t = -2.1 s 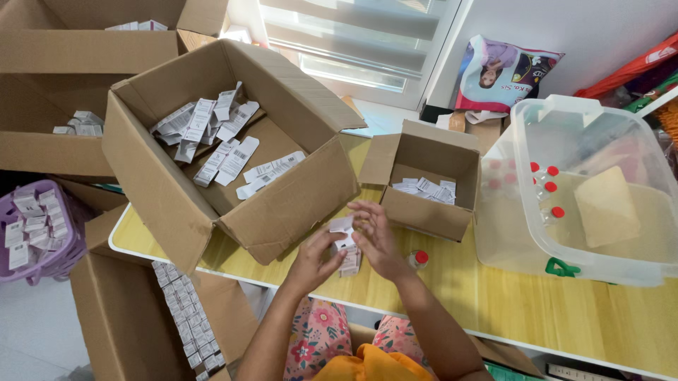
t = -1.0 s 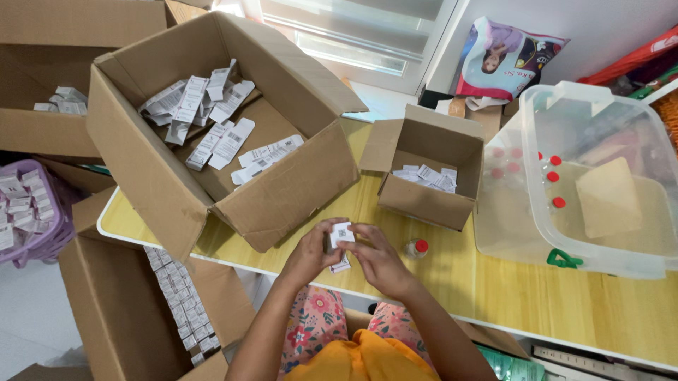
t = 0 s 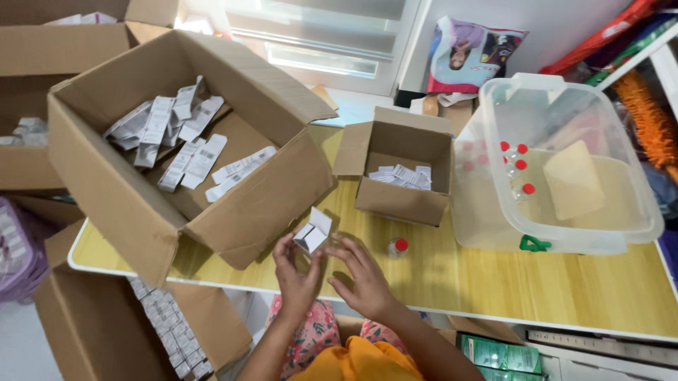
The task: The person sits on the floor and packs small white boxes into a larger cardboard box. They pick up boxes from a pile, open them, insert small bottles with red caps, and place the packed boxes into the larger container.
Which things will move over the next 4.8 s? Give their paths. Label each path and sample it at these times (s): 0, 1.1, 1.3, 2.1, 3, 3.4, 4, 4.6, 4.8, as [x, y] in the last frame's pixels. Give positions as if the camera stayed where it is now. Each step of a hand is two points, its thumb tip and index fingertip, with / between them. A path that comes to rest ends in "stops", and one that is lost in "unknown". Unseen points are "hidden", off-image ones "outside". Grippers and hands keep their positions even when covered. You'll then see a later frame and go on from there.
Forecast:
small red-capped bottle: [397, 248] [397, 248] [397, 248] [397, 248] [389, 264] [387, 250] [325, 226] [320, 235] [320, 233]
folded paper leaflet: hidden hidden [380, 175] [433, 233] [395, 248] [380, 241] [323, 214] hidden hidden
left hand: [319, 251]/[290, 234] [318, 255]/[329, 237] [320, 256]/[328, 238] [321, 251]/[325, 236] [321, 253]/[327, 238] [324, 253]/[337, 241] [327, 255]/[342, 248] [326, 253]/[338, 248] [332, 250]/[320, 234]
right hand: [334, 279]/[332, 253] [398, 181]/[393, 174] [389, 177]/[392, 169] [442, 244]/[449, 243] [398, 263]/[399, 239] [380, 264]/[389, 232] [316, 238]/[328, 207] [322, 241]/[322, 222] [336, 224]/[340, 202]

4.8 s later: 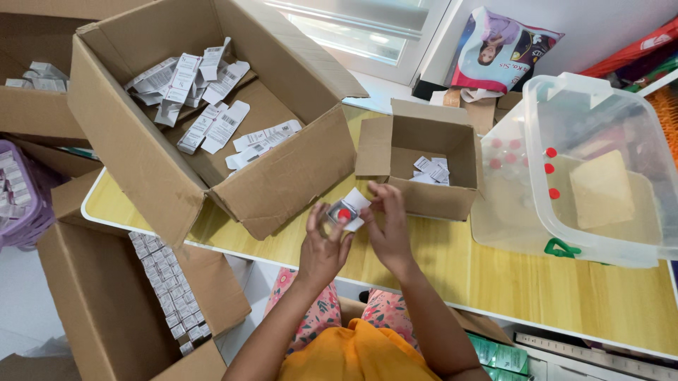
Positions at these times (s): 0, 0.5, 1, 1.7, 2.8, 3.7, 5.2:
small white carton: [347, 212] [351, 212] [360, 202] [357, 211] [350, 217] stops
left hand: [351, 234]/[344, 216] [340, 220]/[347, 204] [351, 213]/[355, 198] [359, 234]/[346, 195] [359, 234]/[327, 198] [356, 232]/[326, 196] [356, 231]/[342, 196]
right hand: [362, 208]/[369, 186] [364, 206]/[365, 197] [365, 203]/[365, 195] [356, 217]/[356, 209] [353, 229]/[355, 222] [347, 226]/[351, 224] [353, 227]/[352, 220]

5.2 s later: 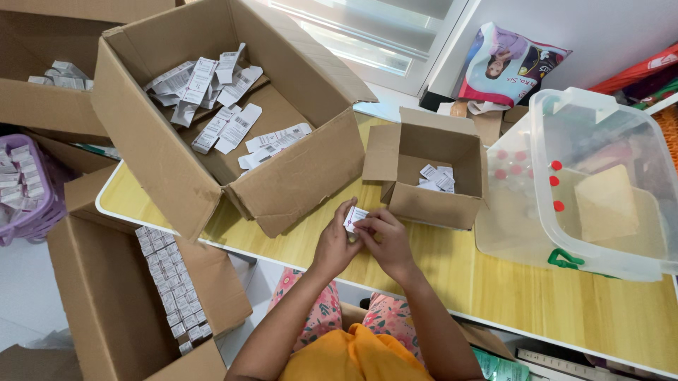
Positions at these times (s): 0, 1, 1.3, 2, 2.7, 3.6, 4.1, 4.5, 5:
small white carton: [355, 220] [357, 217] [378, 229] [589, 283] hidden [597, 278] stops
small white carton: [278, 137] [278, 137] [278, 137] [278, 137] [278, 137] [355, 163] [362, 226] [385, 214] [369, 228]
left hand: [362, 235]/[349, 200] [362, 236]/[341, 193] [360, 268]/[358, 214] [364, 232]/[376, 201] [284, 192]/[276, 173] [367, 185]/[322, 134] [357, 221]/[357, 195] [366, 238]/[354, 205] [373, 241]/[367, 210]
right hand: [359, 230]/[359, 223] [353, 233]/[356, 225] [364, 244]/[376, 233] [580, 281]/[611, 284] [253, 129]/[250, 124] [382, 162]/[383, 159] [383, 235]/[375, 214] [378, 231]/[391, 205] [374, 246]/[379, 224]

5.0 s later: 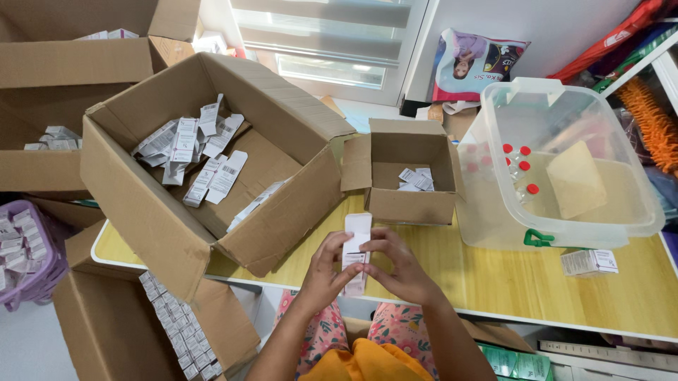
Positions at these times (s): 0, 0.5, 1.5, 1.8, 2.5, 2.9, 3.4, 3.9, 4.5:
small white carton: [356, 252] [355, 267] [353, 253] [367, 255] [370, 243] [370, 245] [375, 245] [361, 241] [361, 238]
small red-capped bottle: [527, 193] [527, 193] [527, 193] [527, 193] [527, 193] [518, 176] [480, 220] [409, 243] [401, 238]
left hand: [361, 265]/[351, 235] [366, 269]/[344, 239] [359, 260]/[346, 238] [356, 275]/[341, 242] [368, 252]/[361, 226] [367, 253]/[362, 229] [379, 260]/[371, 221] [361, 254]/[356, 228] [369, 252]/[351, 236]
right hand: [364, 268]/[365, 247] [370, 251]/[373, 245] [359, 282]/[360, 247] [382, 269]/[376, 245] [539, 195]/[535, 180] [516, 185]/[508, 170] [484, 241]/[489, 225] [400, 252]/[410, 236] [406, 179]/[404, 175]

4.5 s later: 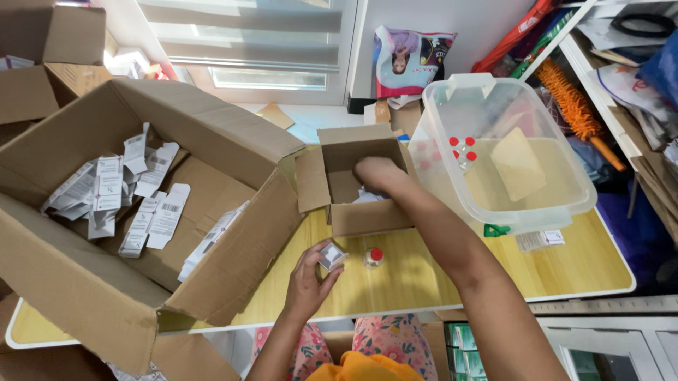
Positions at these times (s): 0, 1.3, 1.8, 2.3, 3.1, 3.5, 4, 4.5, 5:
small white carton: [332, 256] [338, 268] [334, 265] [334, 263] [333, 260] [331, 259] [338, 260] [337, 264] [337, 266]
small red-capped bottle: [374, 257] [374, 257] [374, 257] [374, 257] [374, 258] [374, 258] [382, 273] [343, 261] [337, 264]
folded paper leaflet: hidden [380, 258] [345, 247] [336, 255] [335, 257] hidden hidden hidden hidden
left hand: [342, 269]/[321, 256] [354, 281]/[330, 266] [343, 277]/[338, 269] [340, 279]/[344, 282] [344, 273]/[334, 258] [342, 275]/[333, 262] [339, 278]/[342, 268] stops
right hand: [367, 183]/[365, 180] [391, 260]/[400, 246] [356, 243]/[356, 235] [333, 267]/[337, 260] [346, 258]/[354, 246] [363, 258]/[369, 244] [380, 282]/[389, 254] [350, 271]/[351, 254] [357, 272]/[345, 260]

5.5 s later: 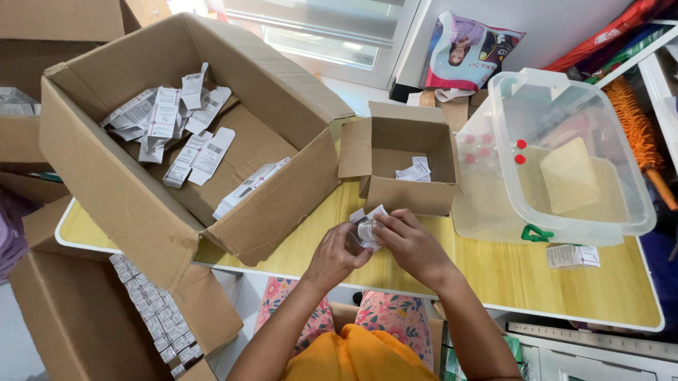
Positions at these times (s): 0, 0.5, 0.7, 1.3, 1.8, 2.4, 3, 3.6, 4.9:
small white carton: [363, 232] [360, 229] [363, 231] [365, 236] [362, 234] [366, 230] [531, 286] [577, 260] hidden
flattened white carton: [211, 156] [211, 156] [211, 156] [211, 156] [211, 156] [211, 156] hidden hidden [243, 138]
left hand: [364, 250]/[370, 249] [363, 248]/[356, 235] [369, 247]/[351, 221] [376, 250]/[361, 224] [371, 251]/[359, 219] [360, 251]/[356, 215] [384, 269]/[396, 242] [401, 278]/[416, 256] [240, 268]/[217, 246]
right hand: [387, 242]/[377, 228] [366, 243]/[364, 226] [373, 240]/[371, 213] [371, 236]/[374, 225] [369, 250]/[367, 239] [359, 250]/[360, 234] [518, 293]/[529, 283] [575, 286]/[603, 284] [240, 160]/[239, 107]

